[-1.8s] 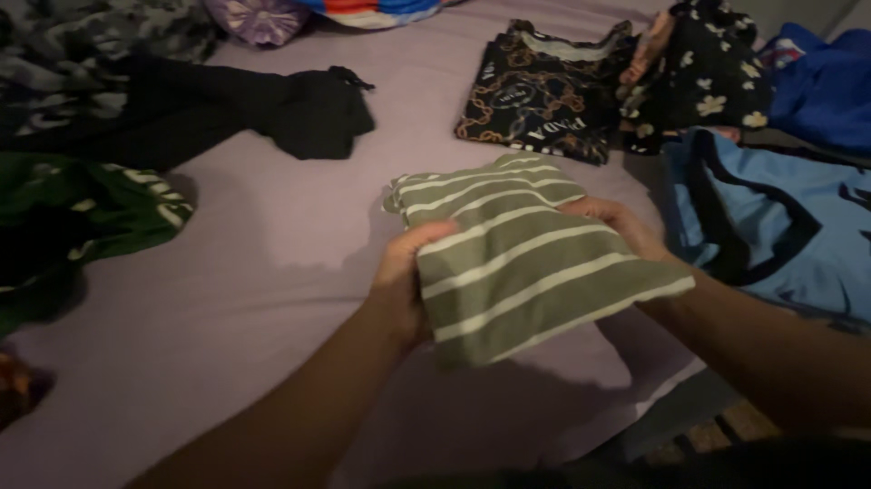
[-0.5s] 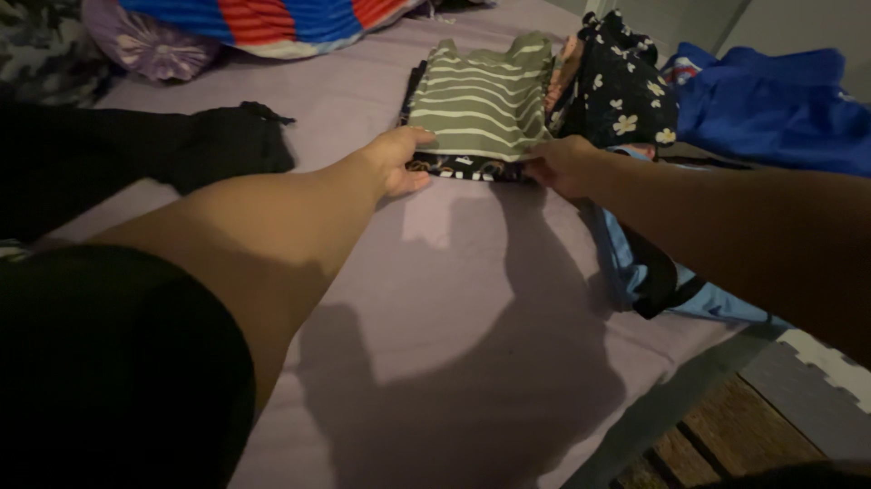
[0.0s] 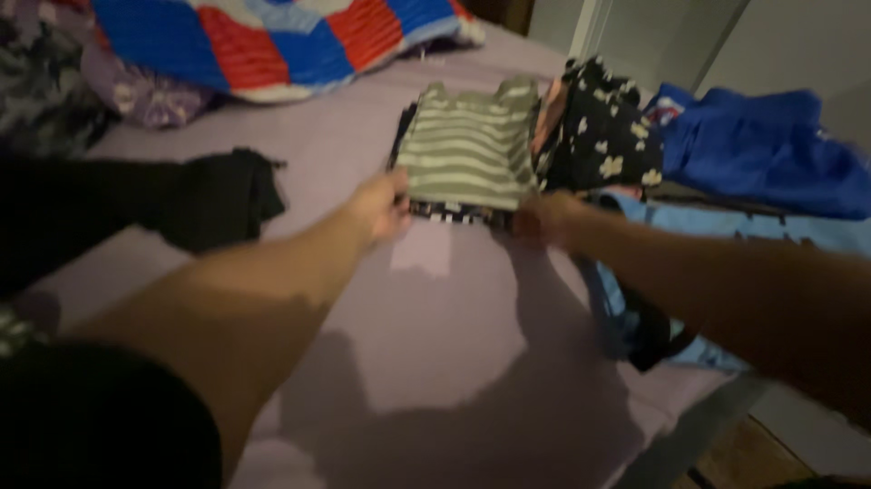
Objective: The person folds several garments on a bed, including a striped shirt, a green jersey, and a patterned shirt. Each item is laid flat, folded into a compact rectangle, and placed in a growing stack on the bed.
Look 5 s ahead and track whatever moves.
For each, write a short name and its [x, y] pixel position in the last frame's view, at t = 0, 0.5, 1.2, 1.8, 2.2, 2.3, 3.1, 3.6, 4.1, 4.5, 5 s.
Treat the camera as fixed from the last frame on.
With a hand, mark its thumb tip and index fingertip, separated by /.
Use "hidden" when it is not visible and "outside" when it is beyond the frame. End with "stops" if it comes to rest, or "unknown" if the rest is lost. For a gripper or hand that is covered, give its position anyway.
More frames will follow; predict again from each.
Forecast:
olive shirt with white stripes: [470, 147] [467, 154] [464, 154] [467, 158] [461, 166] stops
green basketball jersey: [16, 330] [16, 330] [16, 330] [16, 330] [16, 330] [16, 330] [234, 359] [337, 339] [291, 344] [303, 334] [323, 359]
left hand: [412, 170]/[411, 171] [401, 205]/[411, 204] [401, 196]/[386, 213] [264, 272]/[268, 266] outside outside [229, 338]/[194, 275] [161, 284]/[194, 272] [212, 336]/[113, 287] [14, 378]/outside [222, 336]/[177, 267]
right hand: [523, 193]/[518, 202] [529, 218]/[520, 228] [522, 217]/[516, 228] [509, 216]/[511, 227] [474, 249]/[495, 224] [461, 259]/[476, 229] [352, 321]/[350, 315] [473, 244]/[493, 224] [426, 288]/[456, 260] [522, 260]/[515, 240] [482, 258]/[514, 197]

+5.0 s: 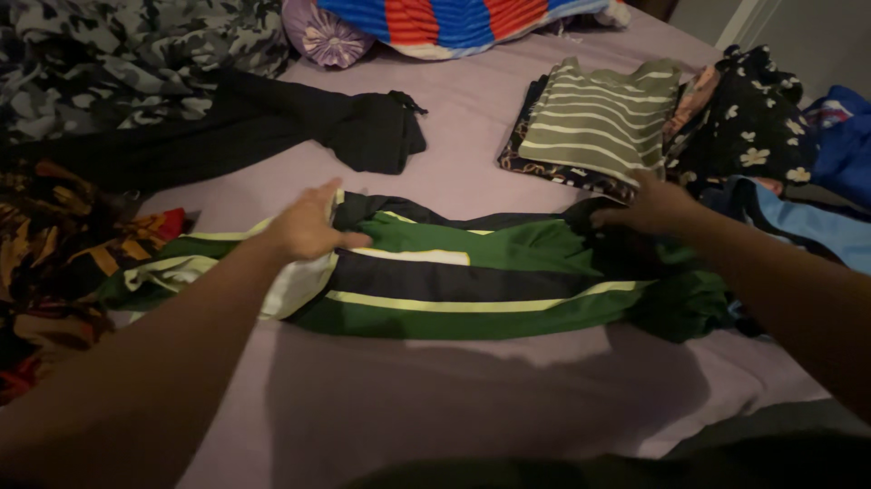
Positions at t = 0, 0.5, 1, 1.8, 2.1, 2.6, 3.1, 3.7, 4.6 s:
green basketball jersey: [442, 274] [482, 224] [444, 241] [438, 225] [435, 230] [429, 239] [430, 253] stops
left hand: [358, 243]/[332, 180] [319, 148]/[294, 118] [239, 274]/[213, 262] [121, 240]/[87, 249] [163, 271]/[134, 272] [96, 285]/[74, 285] [238, 258]/[236, 247] [144, 266]/[120, 272] [91, 298]/[111, 302]
right hand: [592, 219]/[634, 167] [679, 134]/[715, 108] [634, 274]/[637, 245] [655, 177]/[678, 143] [630, 307]/[607, 240] [720, 287]/[727, 293] [525, 233]/[518, 218] [322, 267]/[329, 250] [320, 253]/[315, 227]

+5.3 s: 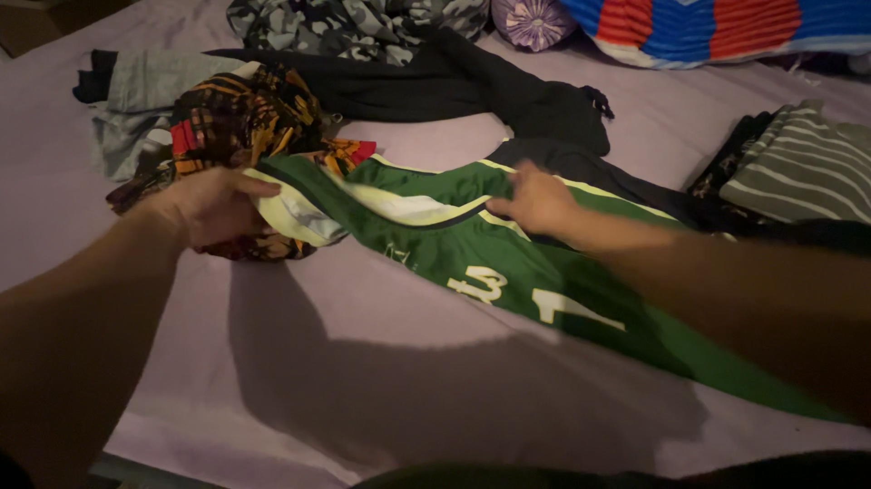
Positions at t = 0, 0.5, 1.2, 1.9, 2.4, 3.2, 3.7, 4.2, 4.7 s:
green basketball jersey: [544, 261] [558, 254] [571, 251] [563, 263] [577, 264] [560, 257] [575, 256] [567, 264] [562, 282]
left hand: [274, 186]/[298, 178] [252, 232]/[281, 223] [312, 140]/[322, 131] [304, 170]/[272, 149] [327, 233]/[320, 255] [532, 268]/[534, 254] [489, 317]/[536, 273] [428, 267]/[451, 256] [660, 289]/[643, 280]
right hand: [480, 209]/[505, 186] [458, 330]/[447, 319] [472, 264]/[468, 245] [504, 209]/[511, 208] [578, 232]/[588, 204] [864, 349]/outside outside outside/[866, 449] outside

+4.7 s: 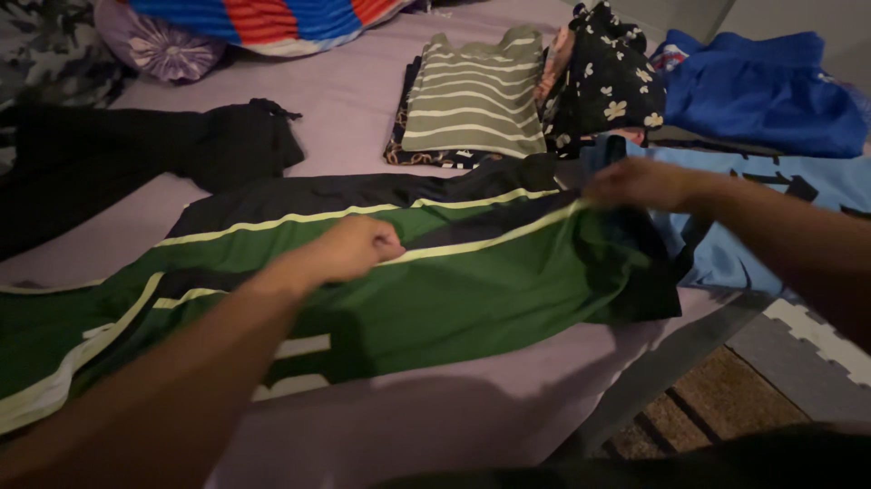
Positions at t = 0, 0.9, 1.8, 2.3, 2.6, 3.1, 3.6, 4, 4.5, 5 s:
green basketball jersey: [327, 296] [333, 302] [319, 290] [313, 292] [313, 291] [316, 292] [313, 301] [334, 289] [337, 296] [332, 323]
left hand: [402, 254]/[393, 251] [524, 331]/[532, 281] [438, 313]/[427, 252] [208, 286]/[189, 280] [150, 276]/[169, 272] [178, 299]/[150, 266] [159, 378]/[166, 379] [220, 212]/[205, 191] [231, 205]/[221, 183] [154, 343]/[176, 329]
right hand: [595, 196]/[587, 199] [633, 289]/[637, 282] [579, 272]/[572, 227] [540, 258]/[547, 213] [578, 278]/[577, 252] [557, 243]/[556, 214] [543, 318]/[545, 307] [548, 186]/[529, 154] [544, 200]/[538, 169] [644, 257]/[621, 243]

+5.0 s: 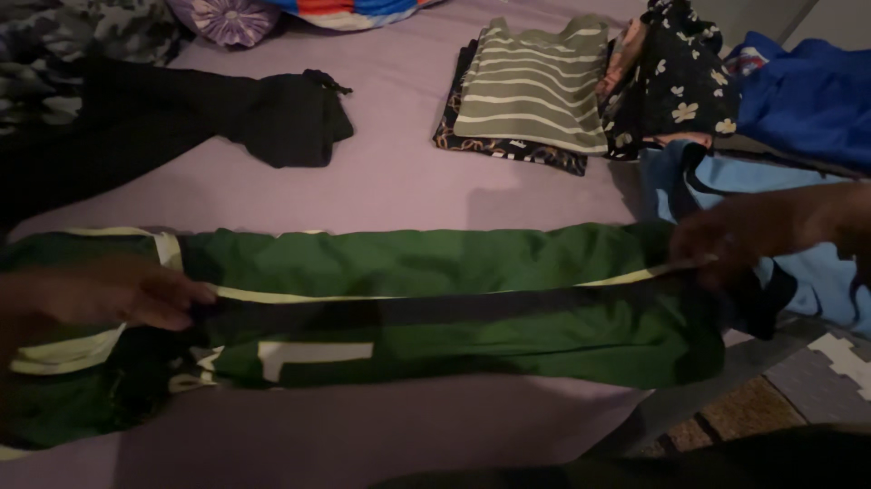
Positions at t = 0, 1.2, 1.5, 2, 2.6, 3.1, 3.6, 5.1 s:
green basketball jersey: [361, 307] [364, 261] [352, 265] [367, 269] [362, 252] [368, 268] [351, 255] [354, 279]
left hand: [188, 310]/[209, 298] [96, 230]/[74, 194] [66, 225]/[67, 225] outside/[23, 227] [81, 249]/[82, 243] [23, 252]/outside [59, 270]/[58, 238] [254, 315]/[268, 274]
right hand: [691, 270]/[665, 254] [633, 197]/[633, 174] [538, 198]/[526, 160] [259, 267]/[233, 227] [270, 275]/[240, 253] [228, 268]/[205, 206] [218, 312]/[198, 259] [477, 277]/[472, 231]

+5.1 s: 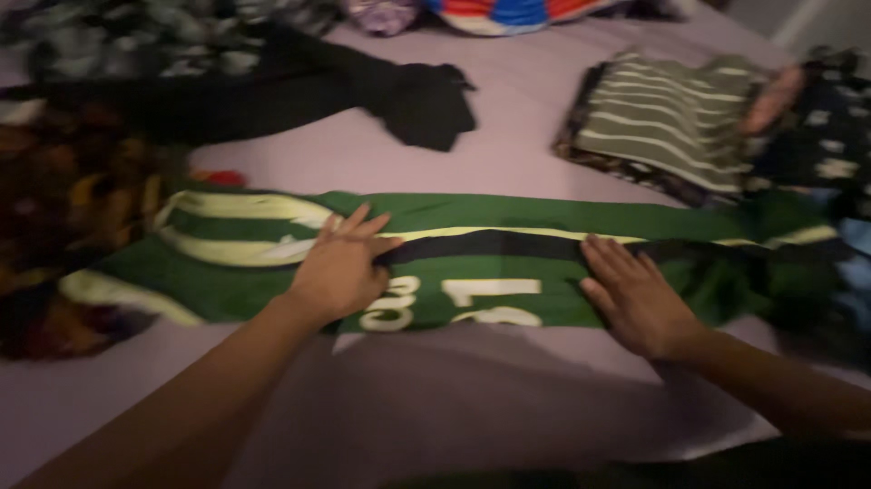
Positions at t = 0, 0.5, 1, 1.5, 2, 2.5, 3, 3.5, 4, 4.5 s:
green basketball jersey: [470, 262] [484, 269] [497, 252] [477, 246] [446, 261] [459, 260] [401, 258] [542, 264] [530, 258] [493, 261]
left hand: [377, 273]/[394, 240] [407, 270]/[409, 233] [811, 358]/[859, 256] [811, 330]/[776, 250] [593, 195]/[613, 207] [491, 204]/[498, 193] [376, 225]/[392, 237] [553, 240]/[547, 239] [470, 198]/[471, 193] [357, 227]/[359, 228]
right hand: [590, 287]/[590, 241] [803, 339]/[820, 288] outside [793, 261]/[767, 254] [657, 196]/[631, 196] [611, 207]/[634, 196] [538, 221]/[548, 240] [700, 242]/[726, 261] [712, 218]/[706, 244] [631, 234]/[654, 249]

